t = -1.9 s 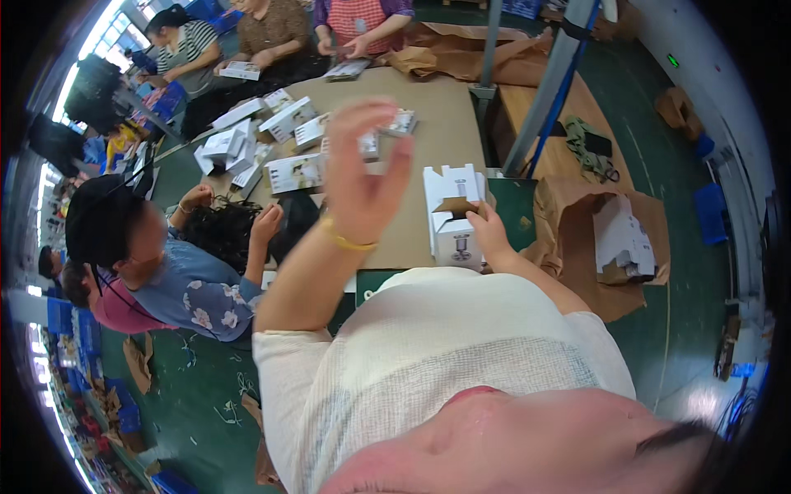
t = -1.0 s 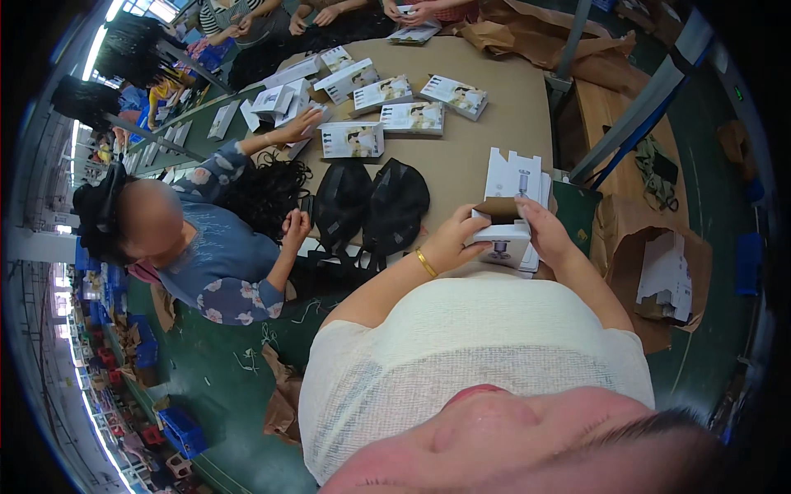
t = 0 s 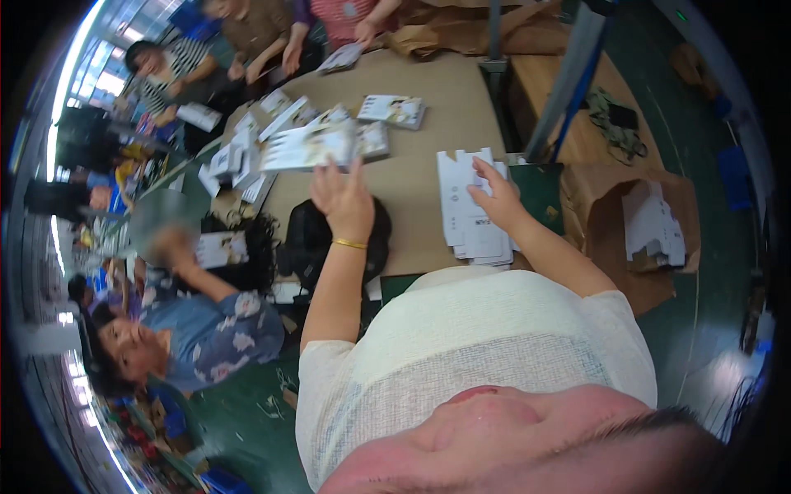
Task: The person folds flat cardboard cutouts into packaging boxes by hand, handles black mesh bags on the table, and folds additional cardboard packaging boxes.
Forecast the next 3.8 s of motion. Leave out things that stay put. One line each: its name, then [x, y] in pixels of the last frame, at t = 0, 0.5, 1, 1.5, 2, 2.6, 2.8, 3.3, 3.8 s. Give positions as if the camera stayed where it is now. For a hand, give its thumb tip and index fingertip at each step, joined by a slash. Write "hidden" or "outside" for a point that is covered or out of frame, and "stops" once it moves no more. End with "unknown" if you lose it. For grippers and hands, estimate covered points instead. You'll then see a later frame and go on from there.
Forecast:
white printed cardboard fan box: [309, 147] [356, 146] stops
white printed cardboard fan box: [472, 205] [467, 205] [457, 203] [461, 223] [455, 227] [446, 210] [351, 139] [319, 123] [319, 123]
white printed cardboard fan box: hidden hidden hidden [492, 221] [492, 221] [492, 221] [492, 221] [474, 198] [464, 215]
left hand: [368, 192]/[365, 166] [442, 193]/[434, 182] [421, 171]/[420, 180] [425, 193]/[417, 169] [450, 225]/[440, 202] [438, 228]/[430, 212] [396, 190]/[396, 168] [448, 199]/[437, 192] [427, 187]/[423, 176]
right hand: [469, 192]/[476, 162] [472, 187]/[482, 170] [473, 189]/[472, 169] [471, 200]/[469, 171] [478, 183]/[460, 168] [455, 208]/[441, 174] [460, 167]/[473, 131] [484, 177]/[491, 163] [467, 189]/[464, 177]

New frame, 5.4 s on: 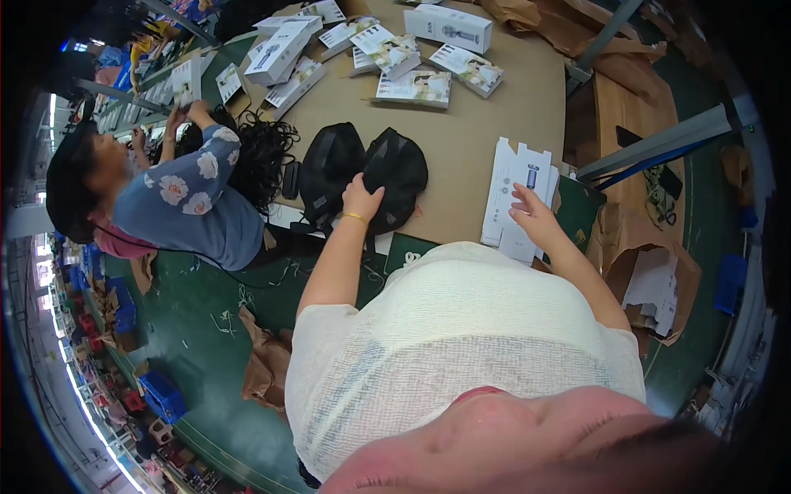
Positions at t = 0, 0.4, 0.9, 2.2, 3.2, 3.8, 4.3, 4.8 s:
black mesh bag: [395, 177] [395, 177] [394, 169] [390, 180] [404, 187] [398, 181] [396, 194] [393, 195]
left hand: [382, 190]/[360, 174] [366, 224]/[360, 210] [366, 217]/[363, 214] [362, 180]/[359, 176] [376, 201]/[378, 185] [396, 219]/[408, 203] [384, 147]/[396, 137] [389, 151]/[384, 147]
right hand: [510, 213]/[514, 186] [456, 222]/[452, 205] [371, 218]/[369, 211] [403, 178]/[413, 144] [435, 201]/[443, 196] [424, 197]/[432, 200] [420, 173]/[419, 172] [402, 147]/[391, 142]

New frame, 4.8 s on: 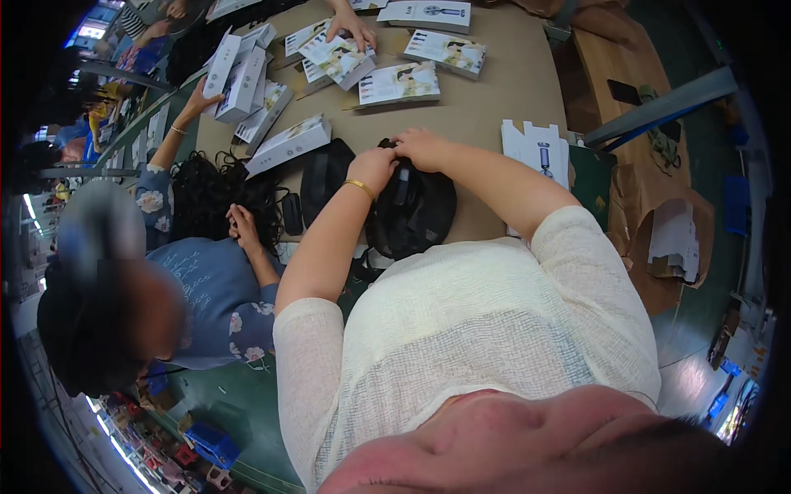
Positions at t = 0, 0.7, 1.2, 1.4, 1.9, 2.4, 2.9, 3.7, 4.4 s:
black mesh bag: [412, 205] [416, 194] [416, 201] [410, 212] [414, 207] [427, 192] [487, 184] [488, 213] [441, 191]
left hand: [396, 162]/[390, 159] [404, 243]/[400, 243] [397, 232]/[395, 232] [392, 228]/[391, 229] [402, 253]/[396, 254] [426, 210]/[404, 196] [465, 265]/[478, 257] [449, 264]/[455, 262] [394, 249]/[389, 239]
right hand: [408, 154]/[394, 151] [411, 145]/[411, 146] [413, 222]/[404, 217] [410, 213]/[402, 205] [426, 193]/[421, 191] [444, 182]/[447, 175] [502, 188]/[480, 184] [487, 158]/[479, 165] [471, 191]/[471, 186]

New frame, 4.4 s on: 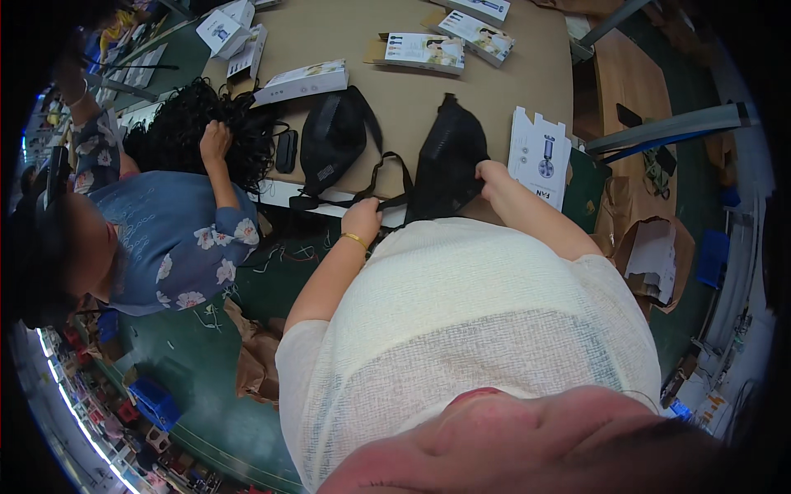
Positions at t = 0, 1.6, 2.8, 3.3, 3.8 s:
black mesh bag: [449, 161] [397, 139] stops
white printed cardboard fan box: [539, 157] [540, 160] [513, 199] [513, 186] [493, 193]
left hand: [380, 212]/[376, 201] [467, 154]/[451, 133] [507, 148]/[496, 151] [506, 182]/[507, 144] [484, 194]/[485, 171]
right hand: [474, 170]/[474, 166] [547, 148]/[552, 144] [540, 190]/[524, 171] [531, 167]/[529, 153] [520, 187]/[515, 159]

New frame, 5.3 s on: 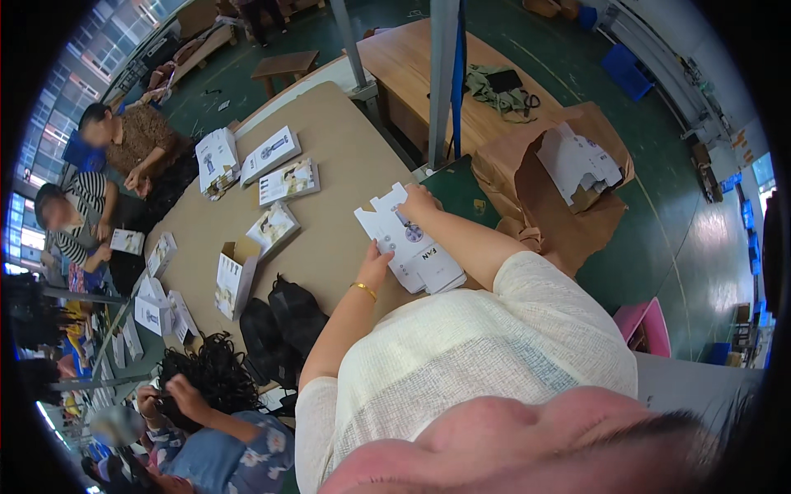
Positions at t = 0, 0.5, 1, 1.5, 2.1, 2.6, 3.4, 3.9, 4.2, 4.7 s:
white printed cardboard fan box: [407, 237] [387, 255] [384, 288] [389, 291] [368, 288] [201, 219] stops
white printed cardboard fan box: hidden hidden [397, 267] [397, 267] [397, 267] [391, 239] [381, 306] [396, 299] [396, 300] [293, 254]
left hand: [394, 253]/[377, 242] [347, 255]/[343, 253] [344, 273]/[327, 254] [384, 290]/[369, 279] [354, 296]/[331, 288] [376, 246]/[352, 237] [340, 269]/[331, 255] [386, 284]/[370, 277] [389, 286]/[367, 279] [295, 285]/[267, 286]
right hand: [400, 207]/[408, 189] [388, 229]/[380, 215] [380, 258]/[370, 236] [387, 260]/[368, 252] [371, 250]/[359, 239] [394, 209]/[397, 192] [380, 251]/[365, 241] [386, 248]/[368, 244] [393, 274]/[379, 270] [391, 208]/[398, 189]

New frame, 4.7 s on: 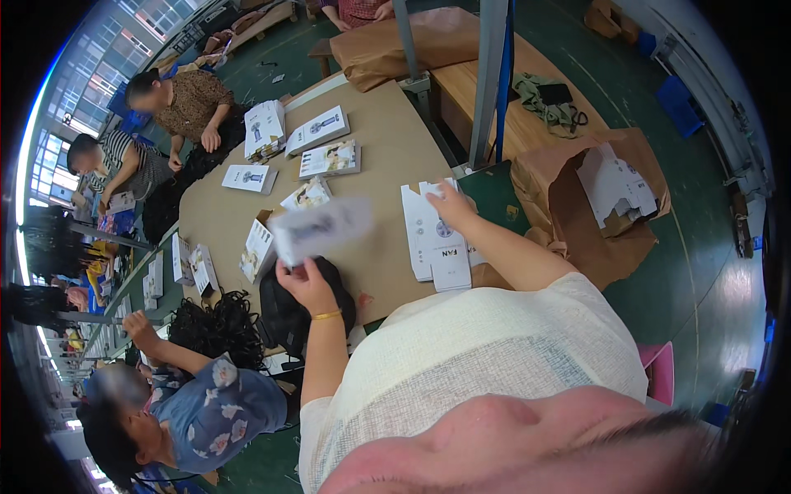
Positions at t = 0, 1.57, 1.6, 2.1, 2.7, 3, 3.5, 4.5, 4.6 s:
white printed cardboard fan box: [320, 227] [274, 187] stops
white printed cardboard fan box: [436, 231] [386, 281] [386, 283] [398, 275] [400, 281] [400, 282] [281, 206] [233, 204] [233, 204]
white printed cardboard fan box: hidden [385, 245] [385, 245] [385, 245] [385, 245] [385, 245] [411, 237] [373, 269] [372, 275]
left hand: [319, 258]/[292, 255] [361, 256]/[361, 246] [360, 255]/[360, 245] [370, 255]/[361, 241] [399, 279]/[387, 265] [400, 279]/[381, 269] [298, 258]/[280, 256] [356, 249]/[358, 244] [357, 251]/[359, 241]
right hand: [426, 201]/[436, 184] [395, 262]/[389, 244] [392, 266]/[387, 244] [399, 245]/[395, 217] [406, 257]/[385, 246] [406, 265]/[391, 255] [416, 199]/[416, 185] [391, 239]/[384, 228] [391, 239]/[383, 225]

